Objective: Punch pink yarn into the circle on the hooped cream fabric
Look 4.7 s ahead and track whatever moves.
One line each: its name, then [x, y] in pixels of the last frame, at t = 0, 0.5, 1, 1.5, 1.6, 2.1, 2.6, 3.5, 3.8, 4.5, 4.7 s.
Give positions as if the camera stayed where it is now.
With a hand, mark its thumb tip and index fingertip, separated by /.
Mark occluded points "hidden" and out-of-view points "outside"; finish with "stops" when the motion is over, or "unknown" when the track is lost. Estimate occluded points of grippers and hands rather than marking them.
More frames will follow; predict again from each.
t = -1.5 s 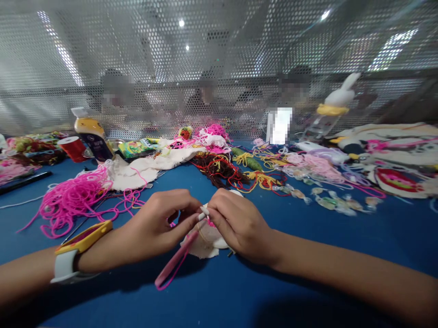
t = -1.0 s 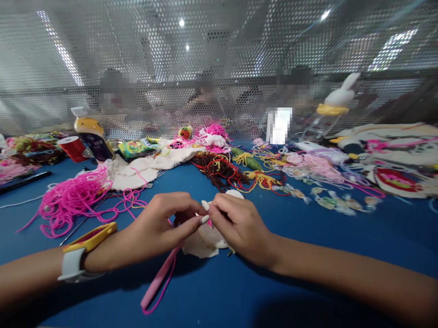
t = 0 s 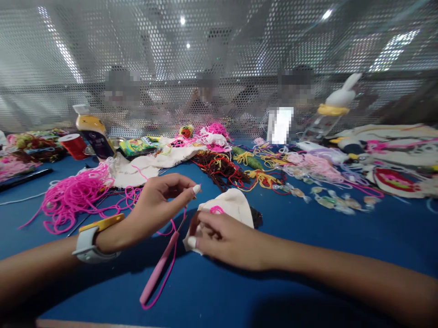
pink punch needle: [160, 266] [167, 276] [200, 256] [218, 251] [216, 251] [202, 231] [202, 227] [203, 233] [204, 234] [205, 241] [207, 235]
pink yarn strand: [185, 210] [197, 240] [190, 202] [194, 209] [190, 208] [207, 198] [205, 198] [204, 203] [206, 206] [211, 220] [213, 220]
left hand: [201, 191]/[199, 195] [202, 225]/[211, 232] [175, 183]/[178, 184] [180, 195]/[181, 199] [176, 190]/[177, 191] [200, 210]/[205, 214] [199, 201]/[203, 198] [198, 205]/[198, 191] [201, 213]/[196, 197] [202, 228]/[204, 218] [200, 232]/[205, 222]
right hand: [193, 240]/[192, 241] [186, 267]/[178, 256] [203, 244]/[197, 241] [211, 238]/[199, 235] [209, 235]/[199, 234] [201, 220]/[198, 224] [207, 219]/[197, 225] [208, 231]/[194, 227] [209, 233]/[192, 228] [208, 251]/[196, 254] [207, 252]/[194, 252]

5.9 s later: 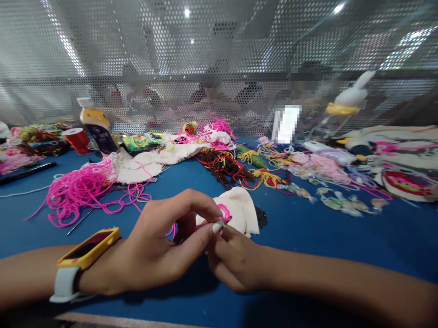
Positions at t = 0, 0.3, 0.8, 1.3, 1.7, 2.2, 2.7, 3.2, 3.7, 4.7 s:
pink punch needle: hidden hidden hidden [209, 243] [226, 180] [217, 110] [225, 131] [228, 138] [241, 210] [232, 215]
pink yarn strand: [223, 221] [215, 221] [205, 226] [212, 196] [204, 140] [204, 81] [219, 110] [217, 108] [218, 180] [215, 188]
left hand: [208, 231]/[221, 223] [209, 230]/[225, 222] [209, 230]/[223, 227] [209, 230]/[226, 219] [197, 175]/[206, 169] [202, 87]/[194, 85] [216, 118]/[216, 121] [215, 117]/[217, 122] [217, 200]/[222, 204] [207, 212]/[217, 205]
right hand: [211, 255]/[201, 258] [211, 256]/[199, 252] [211, 256]/[190, 248] [212, 237]/[207, 238] [209, 159]/[206, 163] [193, 77]/[193, 92] [215, 107]/[220, 119] [217, 104]/[222, 124] [217, 184]/[236, 205] [212, 192]/[228, 212]

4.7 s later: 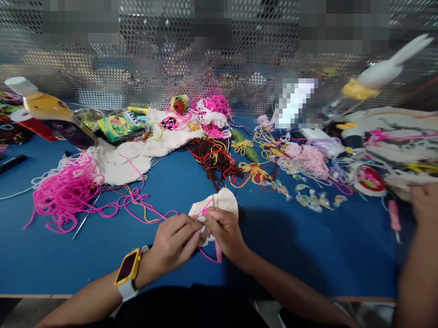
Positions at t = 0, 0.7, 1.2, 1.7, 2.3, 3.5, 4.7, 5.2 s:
pink punch needle: [218, 241] [217, 230] [214, 231] [219, 228] [218, 235] [207, 228] stops
pink yarn strand: [205, 208] [210, 208] [211, 209] [211, 209] [200, 204] [199, 222] [197, 223] [196, 225]
left hand: [197, 232]/[205, 228] [199, 221]/[202, 225] [201, 222]/[203, 228] [199, 225]/[205, 225] [185, 220]/[189, 222] [193, 233]/[200, 236] [195, 231]/[200, 236] [195, 233]/[198, 241]
right hand: [201, 215]/[214, 234] [205, 218]/[200, 216] [209, 219]/[205, 222] [209, 218]/[207, 226] [210, 217]/[208, 220] [206, 231]/[201, 222] [205, 231]/[201, 226] [205, 233]/[201, 227]

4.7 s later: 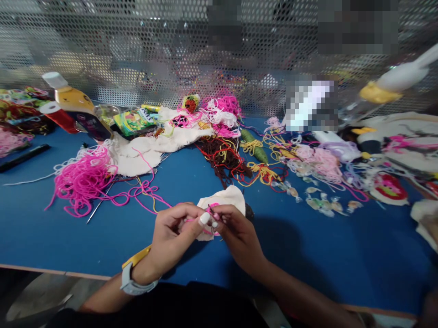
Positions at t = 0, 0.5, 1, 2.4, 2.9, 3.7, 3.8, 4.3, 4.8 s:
pink punch needle: [215, 216] [214, 217] [214, 219] [221, 222] [221, 223] [222, 224] [222, 225] [230, 220] [234, 217]
pink yarn strand: [207, 210] [207, 211] [205, 214] [200, 224] [200, 225] [198, 223] [199, 224] [216, 207] [212, 197]
left hand: [205, 218]/[210, 222] [206, 219]/[208, 226] [203, 215]/[204, 224] [215, 221]/[217, 229] [213, 222]/[210, 233] [211, 221]/[208, 232] [210, 222]/[208, 232] [212, 219]/[215, 227] [207, 220]/[211, 216]
right hand: [214, 221]/[211, 215] [214, 223]/[210, 215] [214, 223]/[208, 216] [213, 223]/[226, 235] [222, 223]/[224, 234] [222, 222]/[218, 229] [222, 222]/[218, 229] [223, 210]/[215, 194] [214, 213]/[213, 194]

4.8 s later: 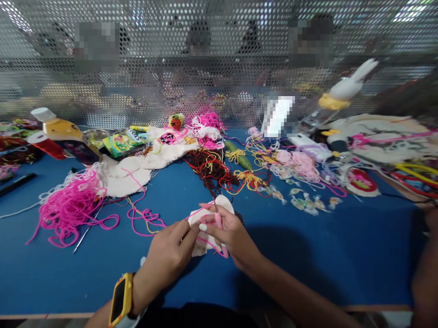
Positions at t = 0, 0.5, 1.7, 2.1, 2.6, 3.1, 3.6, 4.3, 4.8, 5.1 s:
right hand: [201, 226]/[201, 207] [207, 220]/[200, 215] [205, 221]/[206, 221] [203, 224]/[205, 204] [204, 219]/[204, 213] [205, 222]/[214, 218] [203, 227]/[207, 207] [206, 220]/[204, 213] [204, 222]/[203, 213] [203, 223]/[206, 217]

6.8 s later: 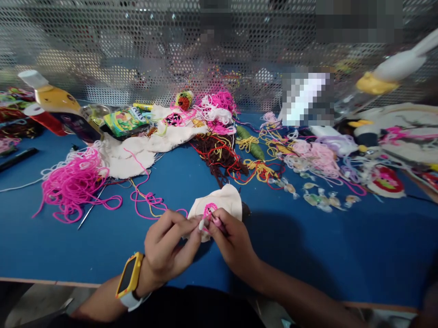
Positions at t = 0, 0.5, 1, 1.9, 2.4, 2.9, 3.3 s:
pink yarn strand: [205, 217] [203, 219] [202, 219] [195, 224] [195, 226] [194, 220] [193, 218]
left hand: [196, 225]/[202, 220] [198, 228]/[202, 231] [199, 226]/[203, 229] [198, 222]/[205, 221] [199, 223]/[208, 217] [197, 216]/[199, 225] [189, 201]/[191, 202]
right hand: [210, 221]/[215, 233] [212, 223]/[210, 231] [212, 223]/[208, 229] [213, 224]/[206, 226] [213, 223]/[207, 229] [211, 223]/[205, 228] [206, 222]/[198, 225]

